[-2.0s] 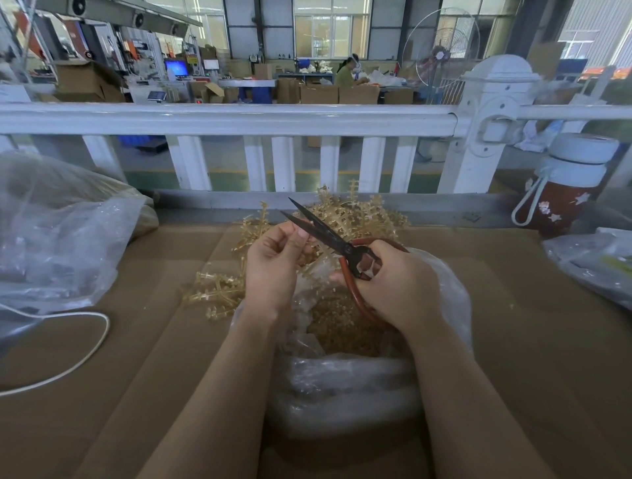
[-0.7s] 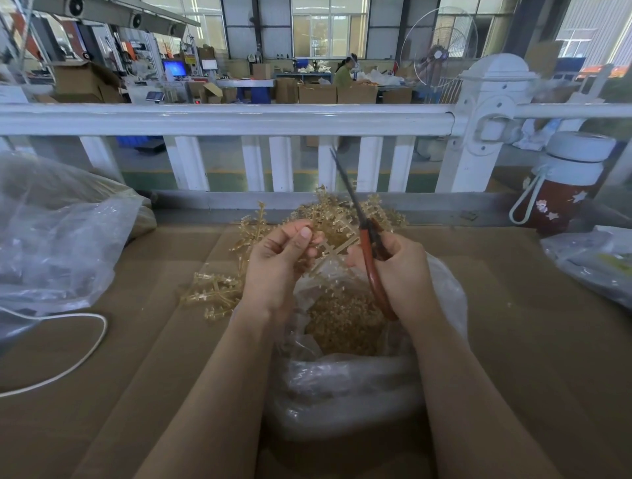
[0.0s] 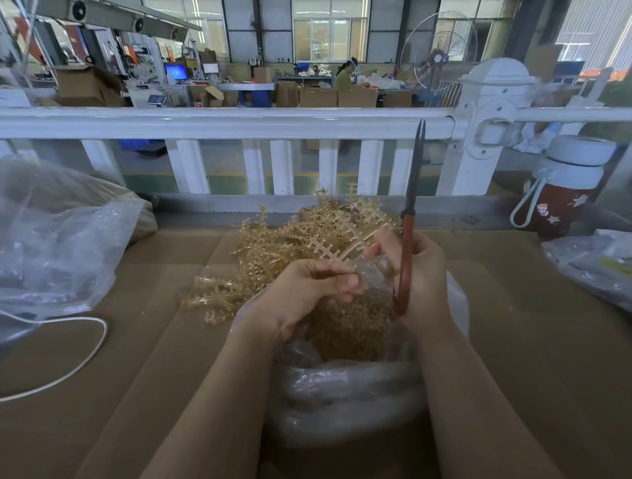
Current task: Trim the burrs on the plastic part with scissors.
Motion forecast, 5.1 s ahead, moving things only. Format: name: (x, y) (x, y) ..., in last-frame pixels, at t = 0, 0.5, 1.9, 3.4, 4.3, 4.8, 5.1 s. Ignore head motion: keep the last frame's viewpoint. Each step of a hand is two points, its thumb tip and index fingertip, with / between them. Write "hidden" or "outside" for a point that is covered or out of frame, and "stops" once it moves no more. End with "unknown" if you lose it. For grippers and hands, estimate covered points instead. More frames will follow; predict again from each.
red-handled scissors: (408, 217) (371, 231) (342, 256) (342, 253) (351, 242) (345, 254) (345, 254)
gold plastic sprig: (341, 249) (287, 234) (283, 221) (288, 221) (310, 231) (291, 225) (289, 224)
left hand: (358, 283)/(360, 281) (306, 241)/(303, 243) (304, 236)/(306, 240) (310, 241)/(312, 246) (320, 245)/(326, 249) (305, 242)/(315, 239) (303, 239)/(312, 242)
right hand: (379, 230)/(373, 248) (341, 249)/(359, 246) (321, 278)/(347, 268) (322, 274)/(345, 273) (329, 263)/(345, 258) (322, 277)/(350, 263) (326, 273)/(355, 269)

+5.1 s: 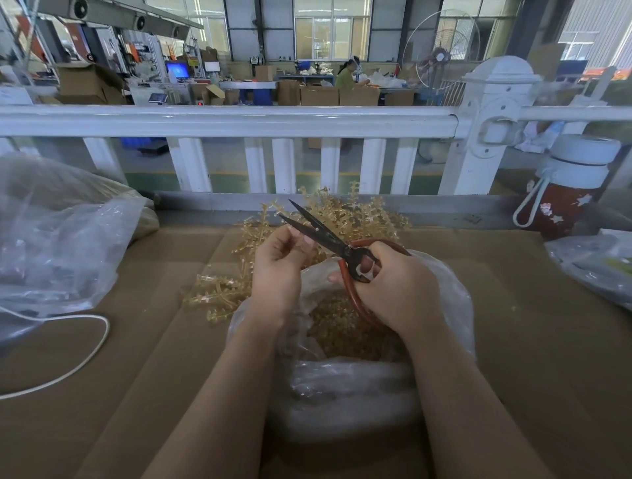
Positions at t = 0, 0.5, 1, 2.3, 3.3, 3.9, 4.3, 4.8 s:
red-handled scissors: (348, 253) (347, 253) (356, 244) (361, 237) (345, 254) stops
gold plastic sprig: (292, 222) (292, 222) (328, 239) (337, 249) (301, 235) (298, 231) stops
left hand: (306, 238)/(315, 241) (307, 236)/(313, 240) (328, 247)/(331, 251) (334, 254)/(338, 256) (305, 242)/(317, 245) (305, 239)/(316, 243) (304, 237)/(316, 243) (310, 237)/(317, 245)
right hand: (329, 272)/(357, 267) (326, 272)/(351, 263) (335, 258)/(351, 267) (340, 258)/(346, 254) (321, 281)/(350, 266) (323, 274)/(350, 263) (325, 272)/(350, 261) (327, 270)/(345, 265)

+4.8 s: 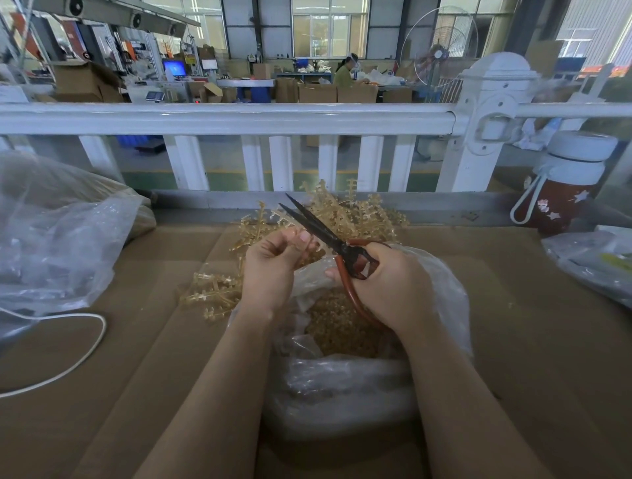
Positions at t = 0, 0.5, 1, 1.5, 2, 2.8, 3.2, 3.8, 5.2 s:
red-handled scissors: (344, 251) (353, 238) (351, 242) (344, 251) stops
gold plastic sprig: (300, 227) (330, 244) (323, 239) (305, 231) (310, 232) (313, 236) (313, 235) (313, 237) (317, 245)
left hand: (308, 234)/(315, 242) (325, 243)/(328, 246) (325, 243)/(327, 256) (310, 235)/(317, 238) (311, 238)/(315, 238) (311, 237)/(316, 237) (316, 241)/(321, 239) (305, 233)/(312, 233) (304, 238)/(310, 238)
right hand: (325, 267)/(343, 262) (339, 257)/(344, 260) (336, 260)/(345, 264) (321, 276)/(344, 258) (324, 273)/(346, 259) (325, 273)/(347, 262) stops

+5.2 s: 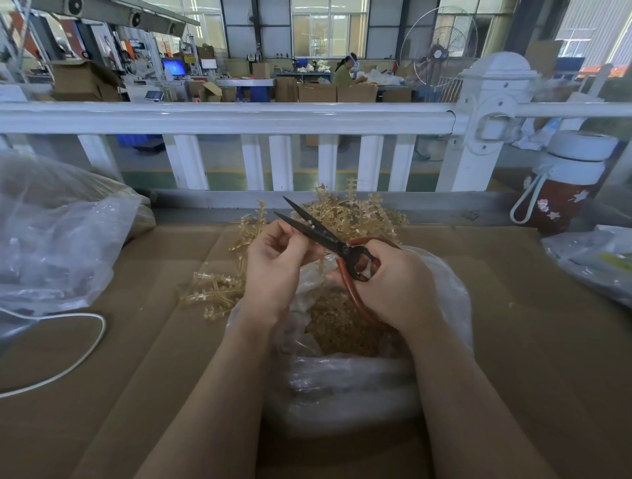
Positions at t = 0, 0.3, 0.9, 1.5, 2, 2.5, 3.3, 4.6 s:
red-handled scissors: (346, 252) (347, 251) (348, 254) (347, 251) (354, 243) (371, 230) (392, 220) (391, 222)
gold plastic sprig: (317, 245) (319, 245) (320, 246) (321, 246) (319, 252) (323, 256) (337, 246) (340, 252)
left hand: (303, 238)/(310, 238) (306, 235)/(312, 233) (303, 235)/(314, 232) (309, 239)/(319, 233) (296, 231)/(304, 233) (277, 225)/(274, 226) (300, 215)/(314, 227) (340, 245)/(341, 241)
right hand: (325, 268)/(347, 259) (326, 268)/(348, 258) (326, 271)/(344, 258) (330, 265)/(347, 257) (332, 261)/(354, 263) (351, 248)/(361, 251) (361, 238)/(361, 254) (357, 244)/(360, 242)

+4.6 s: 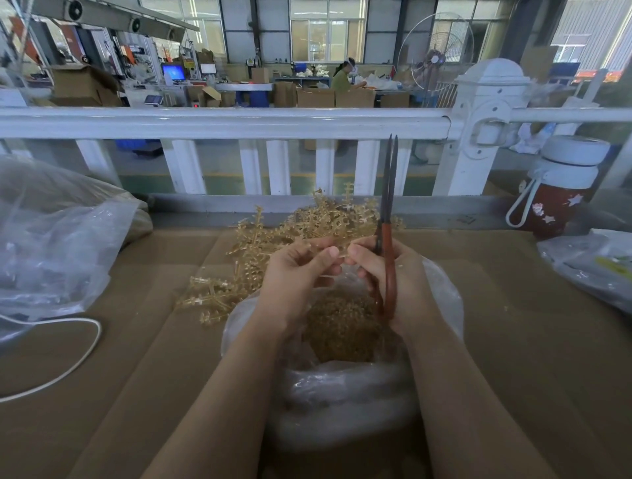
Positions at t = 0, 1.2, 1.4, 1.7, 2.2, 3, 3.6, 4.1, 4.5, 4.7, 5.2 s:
red-handled scissors: (384, 227) (356, 236) (348, 247) (343, 253) (342, 253) (342, 254) (342, 254) (342, 253) (342, 253) (343, 253) (348, 243)
gold plastic sprig: (334, 257) (295, 229) (290, 221) (284, 219) (284, 220) (291, 217) (292, 215) (296, 216) (297, 214) (297, 214) (313, 238)
left hand: (333, 250)/(334, 245) (321, 245)/(317, 244) (313, 242)/(314, 239) (306, 240)/(310, 238) (305, 239)/(307, 237) (308, 244)/(309, 243) (303, 238)/(304, 240) (306, 242)/(311, 242) (308, 240)/(312, 241) (308, 240)/(312, 241) (326, 256)/(325, 254)
right hand: (350, 249)/(353, 247) (324, 266)/(348, 250) (322, 276)/(345, 258) (318, 283)/(344, 262) (320, 282)/(345, 266) (320, 281)/(345, 268) (319, 281)/(343, 269) (320, 279)/(348, 266) (320, 278)/(344, 267) (321, 277)/(343, 266) (330, 261)/(338, 269)

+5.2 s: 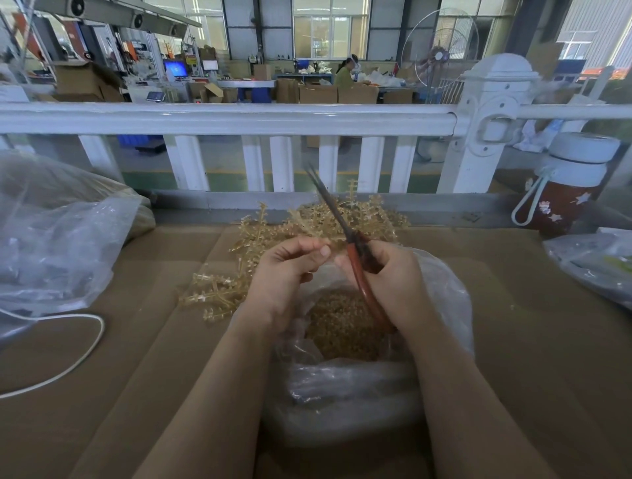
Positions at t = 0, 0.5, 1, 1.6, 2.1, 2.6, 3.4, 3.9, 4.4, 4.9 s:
red-handled scissors: (354, 240) (361, 231) (355, 236) (353, 241) (345, 250) stops
gold plastic sprig: (318, 235) (338, 244) (326, 240) (313, 211) (292, 220) (296, 228) (304, 228) (318, 232) stops
left hand: (331, 253)/(330, 251) (340, 260)/(343, 258) (325, 242)/(325, 251) (312, 232)/(318, 234) (299, 234)/(308, 227) (301, 236)/(306, 227) (301, 233)/(306, 235) (310, 243)/(316, 242) stops
right hand: (336, 258)/(343, 266) (338, 256)/(342, 253) (340, 257)/(344, 255) (323, 267)/(354, 251) (320, 281)/(350, 262) (323, 276)/(353, 267) (324, 272)/(353, 264) (324, 273)/(358, 269) (325, 271)/(353, 265) (323, 269)/(350, 265)

